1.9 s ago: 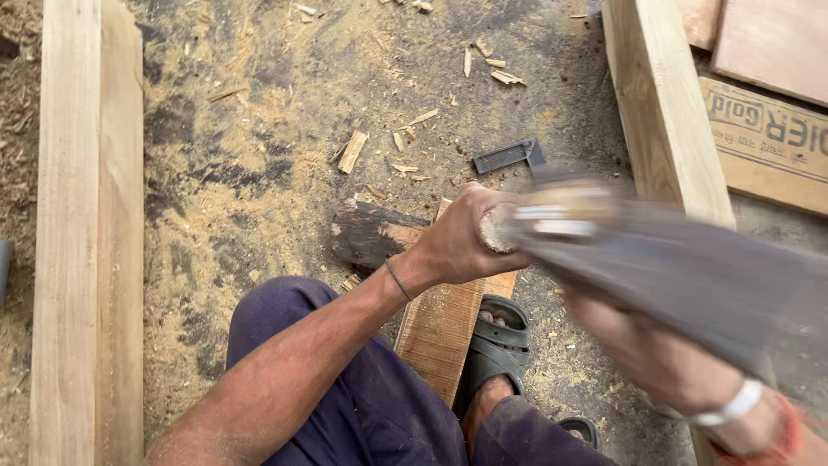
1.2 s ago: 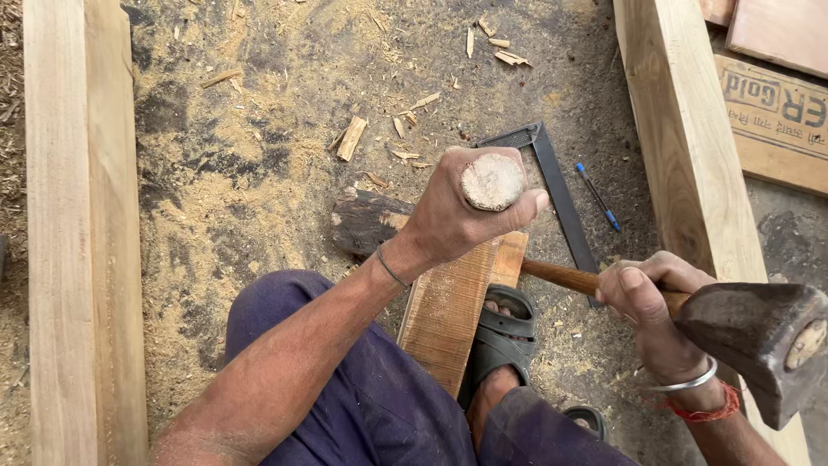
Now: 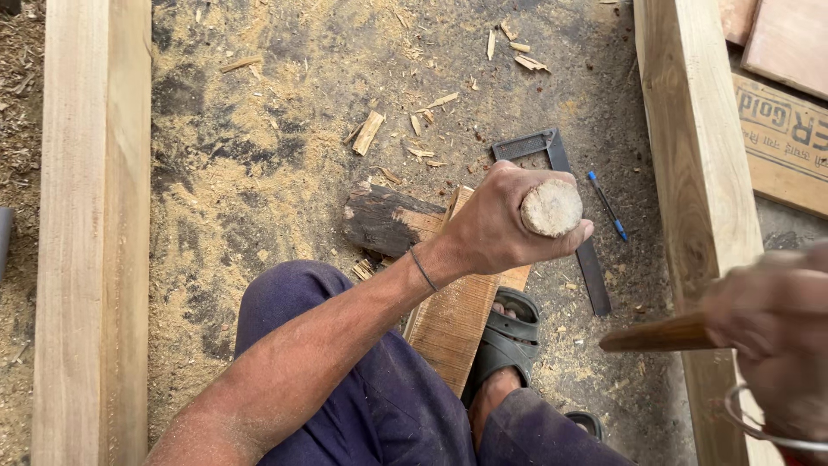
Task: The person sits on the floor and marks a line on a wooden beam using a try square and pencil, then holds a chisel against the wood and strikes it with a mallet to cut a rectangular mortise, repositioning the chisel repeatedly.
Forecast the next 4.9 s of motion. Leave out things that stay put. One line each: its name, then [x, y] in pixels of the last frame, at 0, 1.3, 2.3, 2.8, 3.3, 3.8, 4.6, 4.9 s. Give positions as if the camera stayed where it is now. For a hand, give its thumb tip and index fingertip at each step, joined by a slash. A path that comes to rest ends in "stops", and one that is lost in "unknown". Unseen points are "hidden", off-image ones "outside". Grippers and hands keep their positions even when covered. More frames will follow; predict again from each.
wooden-handled chisel: [551, 208] hidden [504, 177] [553, 227] [544, 224] [505, 209] [515, 194] [520, 192]
adze-style hammer with wooden handle: [699, 331] [592, 234] [779, 284] [799, 274] [705, 257] [618, 242] [751, 310] [761, 304]
left hand: [588, 234]/[559, 231] [573, 251]/[567, 227] [559, 194]/[532, 207] [588, 251]/[574, 239] [576, 249]/[568, 234] [562, 236]/[557, 217] [564, 207]/[531, 222] [569, 201]/[536, 217]
right hand: [766, 258]/[769, 324] [599, 289]/[595, 275] [657, 277]/[661, 292] [702, 279]/[700, 293] [614, 276]/[630, 238] [572, 287]/[580, 253] [658, 321]/[687, 335] [672, 315]/[699, 341]

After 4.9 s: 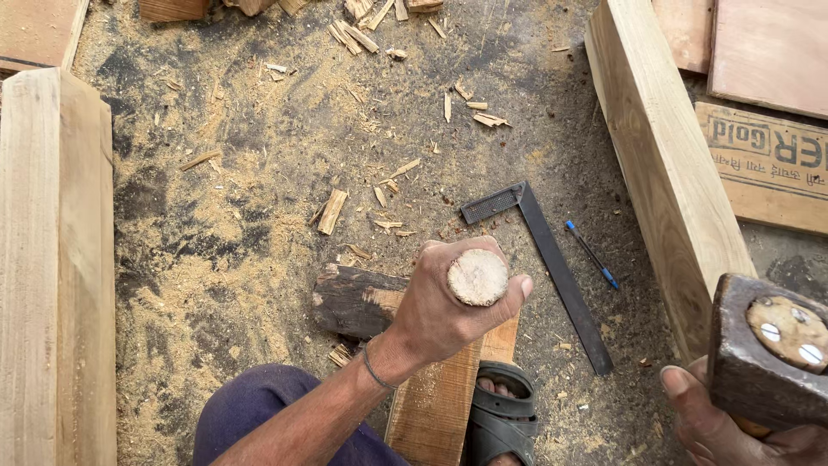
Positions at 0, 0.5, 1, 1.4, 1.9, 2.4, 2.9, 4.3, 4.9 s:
wooden-handled chisel: [477, 277] [488, 288] [501, 309] [446, 285] [449, 289] [426, 285] [442, 286] [447, 294] [473, 293]
adze-style hammer with wooden handle: [770, 360] [779, 328] [784, 357] [723, 380] [611, 387] [632, 384] [705, 401] [681, 402] [683, 397]
left hand: [528, 284]/[498, 302] [542, 295]/[512, 310] [547, 318]/[521, 320] [503, 290]/[485, 304] [500, 289]/[480, 304] [489, 278]/[466, 294] [502, 285]/[479, 304] [509, 292]/[483, 309] [532, 292]/[506, 312]
right hand: [674, 375]/[709, 404] [677, 397]/[692, 393] [633, 406]/[640, 357] [591, 393]/[599, 366] [678, 438]/outside [682, 402]/[689, 445] [654, 364]/[652, 389] [627, 378]/[627, 388] [624, 368]/[621, 373]

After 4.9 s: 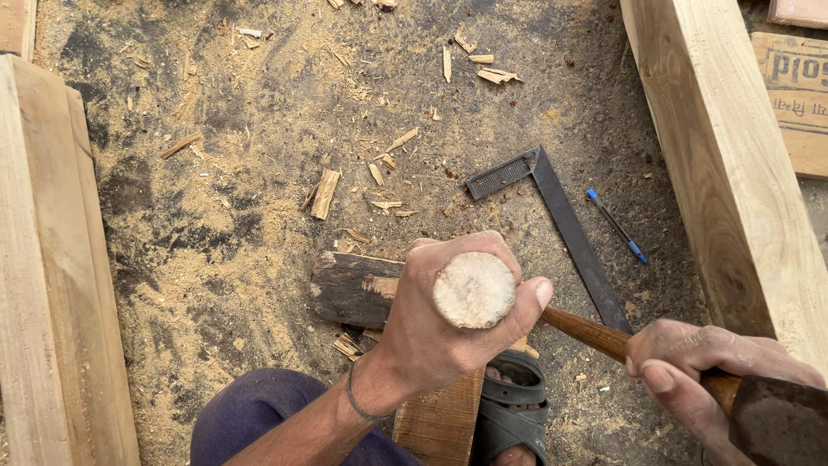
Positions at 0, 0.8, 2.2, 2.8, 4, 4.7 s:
wooden-handled chisel: [474, 290] [491, 318] [480, 291] [485, 332] [484, 365] [468, 310]
adze-style hammer with wooden handle: [724, 391] [758, 326] [812, 318] [673, 302] [612, 351] [728, 336]
left hand: [543, 288]/[513, 310] [543, 325]/[524, 316] [542, 296]/[516, 311] [538, 345]/[541, 307] [545, 368]/[533, 336] [520, 302]/[500, 312]
right hand: [654, 357]/[650, 361] [623, 344]/[652, 326] [706, 311]/[698, 263] [601, 343]/[605, 286] [548, 366]/[543, 308] [615, 366]/[634, 313]

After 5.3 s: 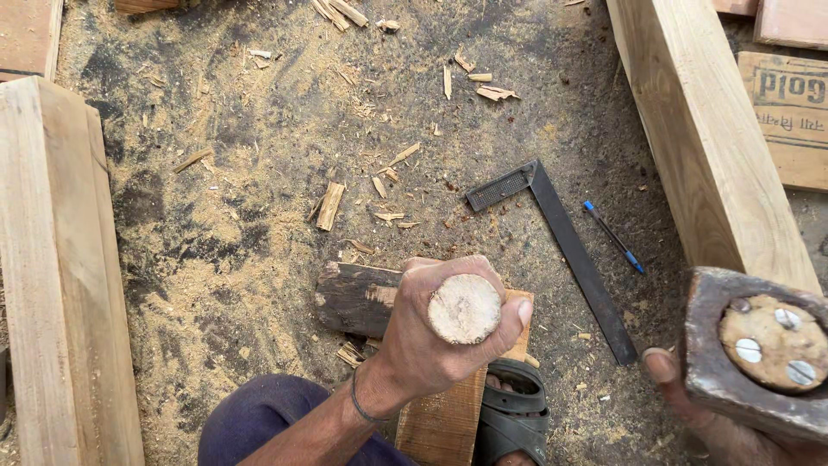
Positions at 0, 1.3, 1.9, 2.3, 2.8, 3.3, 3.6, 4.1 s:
wooden-handled chisel: [464, 308] hidden [494, 344] [498, 359] [421, 285] [456, 313] [473, 303] [467, 295]
adze-style hammer with wooden handle: [761, 356] [655, 351] [793, 407] outside [708, 350] [764, 349] [769, 342] [652, 322]
left hand: [522, 308]/[494, 322] [537, 349]/[519, 322] [543, 351]/[516, 351] [544, 360]/[515, 356] [490, 280]/[471, 297] [521, 316]/[488, 326] [534, 314]/[501, 327] [550, 317]/[526, 299]
right hand: [658, 364]/[700, 313] [576, 364]/[580, 315] [634, 364]/[664, 321] [630, 366]/[660, 322] [606, 384]/[619, 346] [671, 361]/[716, 321] [660, 351]/[711, 316] [599, 365]/[633, 304]

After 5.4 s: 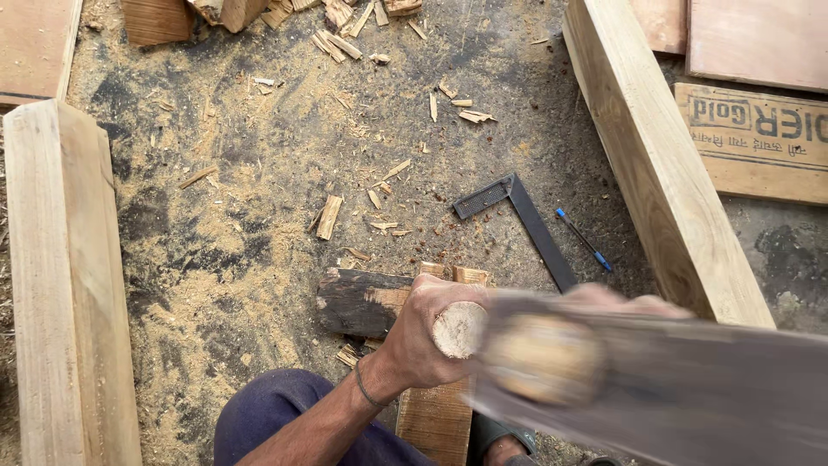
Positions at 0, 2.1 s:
wooden-handled chisel: [459, 330] [451, 283]
left hand: [498, 353]/[478, 308] [504, 286]/[481, 300]

